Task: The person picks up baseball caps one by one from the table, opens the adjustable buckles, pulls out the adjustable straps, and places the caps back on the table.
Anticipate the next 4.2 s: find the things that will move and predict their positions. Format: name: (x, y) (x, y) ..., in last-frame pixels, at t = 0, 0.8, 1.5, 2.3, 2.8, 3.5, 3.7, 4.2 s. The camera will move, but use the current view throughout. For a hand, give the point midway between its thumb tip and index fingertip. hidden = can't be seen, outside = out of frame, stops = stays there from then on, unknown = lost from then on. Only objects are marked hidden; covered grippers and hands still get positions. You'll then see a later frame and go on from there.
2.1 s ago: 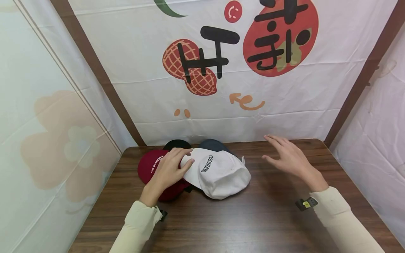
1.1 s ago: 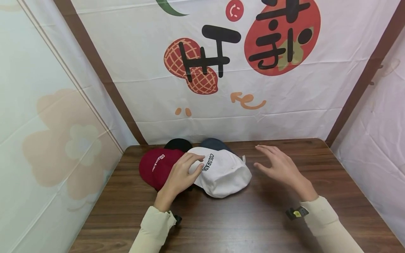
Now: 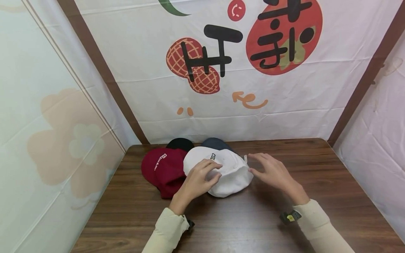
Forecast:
white baseball cap: (223, 171) (223, 172) (223, 172) (224, 171) (225, 170) (229, 169) (231, 170) (235, 170)
right hand: (240, 162) (240, 172) (241, 174) (242, 168) (243, 164) (246, 160) (247, 159) (248, 157)

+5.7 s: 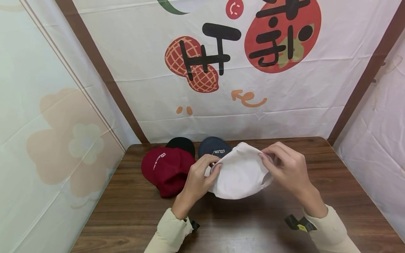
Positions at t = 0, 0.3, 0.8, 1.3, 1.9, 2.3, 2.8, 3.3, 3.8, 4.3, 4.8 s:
white baseball cap: (239, 171) (241, 173) (243, 174) (245, 176) (246, 179) (246, 181) (246, 176) (248, 174) (248, 174) (244, 174) (242, 176)
left hand: (213, 163) (214, 164) (216, 164) (217, 165) (220, 169) (222, 168) (219, 161) (234, 177) (234, 173) (223, 161) (218, 159)

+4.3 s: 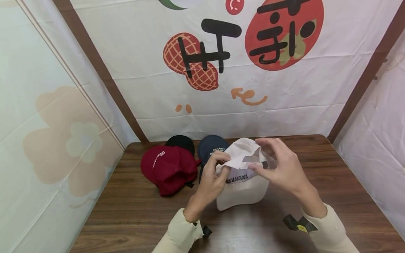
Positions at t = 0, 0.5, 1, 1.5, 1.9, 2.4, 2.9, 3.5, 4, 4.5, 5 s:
white baseball cap: (242, 174) (241, 177) (240, 185) (242, 189) (242, 190) (243, 194) (242, 197) (241, 200) (241, 201) (240, 205) (240, 205)
left hand: (221, 161) (216, 159) (215, 160) (213, 161) (217, 161) (230, 163) (241, 162) (241, 162) (240, 162) (237, 161) (236, 160)
right hand: (245, 154) (247, 157) (252, 157) (253, 158) (254, 157) (249, 158) (245, 159) (242, 159) (241, 160) (242, 158) (241, 162)

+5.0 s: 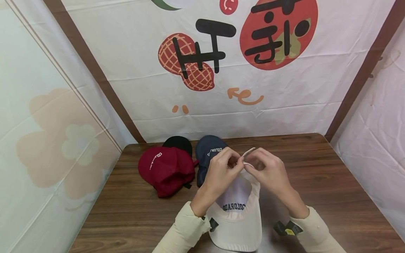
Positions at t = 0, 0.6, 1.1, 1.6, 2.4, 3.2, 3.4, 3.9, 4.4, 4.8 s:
left hand: (232, 160) (231, 158) (229, 159) (228, 160) (221, 156) (229, 164) stops

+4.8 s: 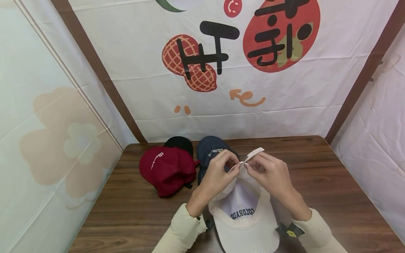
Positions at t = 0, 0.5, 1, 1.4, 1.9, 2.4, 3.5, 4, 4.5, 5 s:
right hand: (240, 166) (243, 165) (243, 165) (241, 167) (241, 168) (243, 168) (247, 166) (249, 164) (252, 161) (251, 160)

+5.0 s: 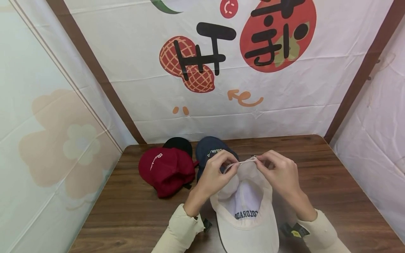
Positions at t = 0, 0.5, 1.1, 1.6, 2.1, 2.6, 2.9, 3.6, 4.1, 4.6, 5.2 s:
white baseball cap: (245, 208) (245, 208) (244, 208) (242, 209) (240, 208) (237, 207) (233, 203) (229, 198) (232, 194) (243, 185) (248, 175)
left hand: (229, 164) (231, 166) (231, 167) (227, 165) (225, 164) (220, 161) (215, 156) (208, 153) (208, 152) (210, 152) (216, 151)
right hand: (249, 160) (249, 161) (245, 161) (244, 163) (244, 164) (243, 171) (242, 174) (244, 189) (246, 184) (253, 172) (261, 163)

